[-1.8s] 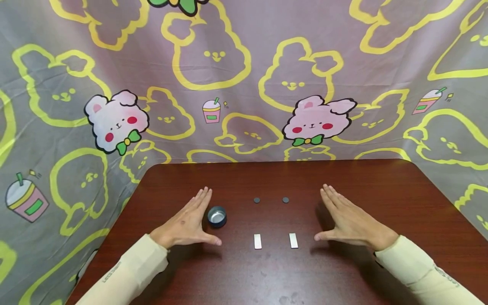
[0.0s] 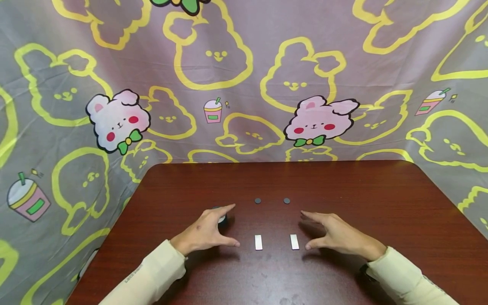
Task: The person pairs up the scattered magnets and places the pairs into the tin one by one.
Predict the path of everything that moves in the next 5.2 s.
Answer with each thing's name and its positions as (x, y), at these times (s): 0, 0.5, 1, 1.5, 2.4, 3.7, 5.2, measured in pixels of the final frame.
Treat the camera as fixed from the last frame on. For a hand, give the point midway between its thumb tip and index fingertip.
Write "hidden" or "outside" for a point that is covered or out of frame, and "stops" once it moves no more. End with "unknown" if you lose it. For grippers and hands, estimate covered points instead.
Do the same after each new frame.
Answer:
silver rectangular magnet: (258, 242) (258, 242) (258, 242) (258, 241) (264, 238) (271, 236) (271, 235)
silver rectangular magnet: (294, 241) (294, 241) (294, 241) (294, 241) (288, 238) (278, 236) (277, 236)
left hand: (237, 224) (243, 230) (251, 235) (259, 241) (265, 238) (272, 235) (233, 214)
right hand: (304, 229) (300, 232) (297, 233) (294, 241) (287, 238) (277, 236) (277, 238)

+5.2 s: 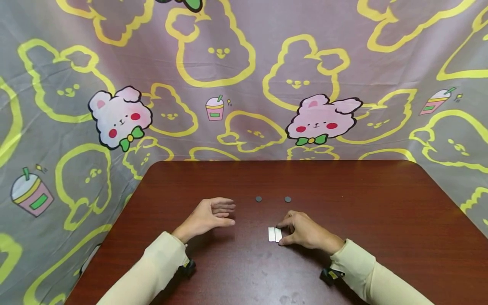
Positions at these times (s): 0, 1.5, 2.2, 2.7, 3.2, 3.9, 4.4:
silver rectangular magnet: (271, 234) (273, 234) (266, 230) (255, 218) (241, 210) (230, 211) (227, 212)
silver rectangular magnet: (278, 235) (280, 238) (271, 235) (257, 225) (243, 217) (232, 217) (229, 218)
left hand: (234, 212) (216, 212) (220, 215) (224, 216) stops
right hand: (278, 237) (275, 235) (270, 232) (258, 221) (243, 214) (232, 213) (232, 215)

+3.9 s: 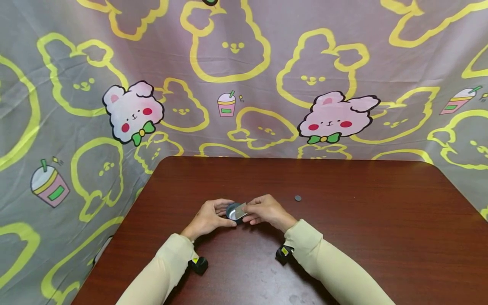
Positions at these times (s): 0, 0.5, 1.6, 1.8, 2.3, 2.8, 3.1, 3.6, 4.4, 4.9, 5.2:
left hand: (235, 213) (235, 214) (235, 214) (235, 214) (235, 214) (238, 211) (245, 200) (254, 195) (265, 195) stops
right hand: (242, 211) (242, 213) (240, 211) (242, 209) (240, 210) (243, 209) (252, 206) (267, 202) (289, 199) (300, 199) (303, 200)

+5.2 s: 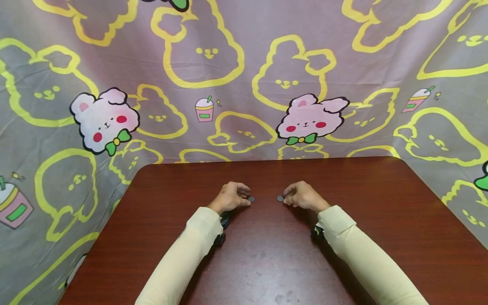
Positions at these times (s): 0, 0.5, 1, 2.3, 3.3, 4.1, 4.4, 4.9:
dark gray round magnet: (251, 199) (252, 200) (255, 201) stops
dark gray round magnet: (280, 198) (279, 199) (274, 200) (267, 201) stops
left hand: (251, 198) (252, 199) (255, 200) (261, 200) (261, 201) (260, 200) (260, 201) (255, 199)
right hand: (284, 199) (282, 201) (275, 202) (269, 203) (264, 201) (269, 205) (268, 205) (266, 204)

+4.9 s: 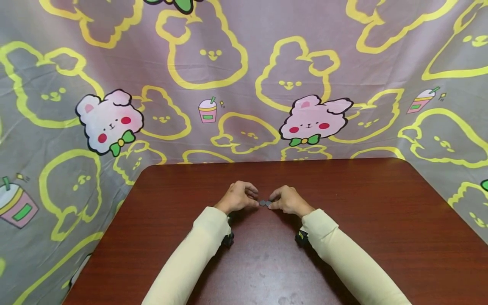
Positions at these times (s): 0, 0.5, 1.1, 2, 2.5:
dark gray round magnet: (262, 202) (264, 203) (266, 203) (258, 207) (245, 209)
dark gray round magnet: (268, 203) (270, 202) (271, 201) (259, 202) (248, 203)
left hand: (258, 200) (235, 203) (225, 217) stops
right hand: (269, 205) (270, 204) (269, 201) (260, 203) (248, 204)

